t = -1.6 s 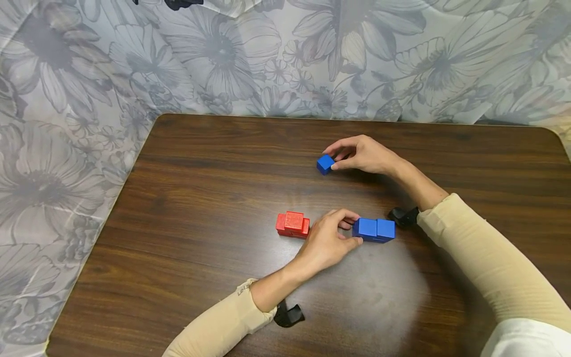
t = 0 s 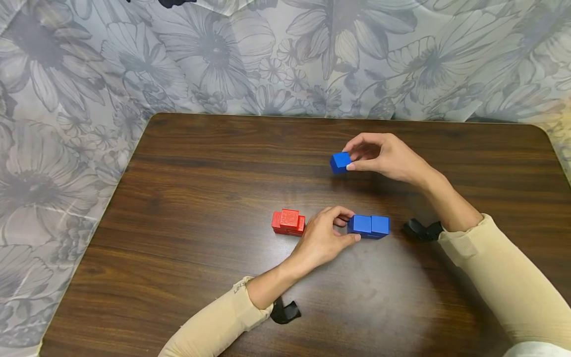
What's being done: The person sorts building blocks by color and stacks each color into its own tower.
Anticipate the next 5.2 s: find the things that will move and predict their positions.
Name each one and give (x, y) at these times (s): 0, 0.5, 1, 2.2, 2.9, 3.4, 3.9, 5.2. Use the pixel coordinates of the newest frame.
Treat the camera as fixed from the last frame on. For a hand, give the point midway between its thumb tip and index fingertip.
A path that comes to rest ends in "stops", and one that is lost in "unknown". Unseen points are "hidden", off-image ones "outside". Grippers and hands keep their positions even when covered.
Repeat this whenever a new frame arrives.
blue cube block: (340, 163) (352, 170) (364, 180) (379, 205) (379, 215) (379, 221) stops
right hand: (355, 160) (368, 168) (378, 177) (394, 206) (396, 218) (394, 224) stops

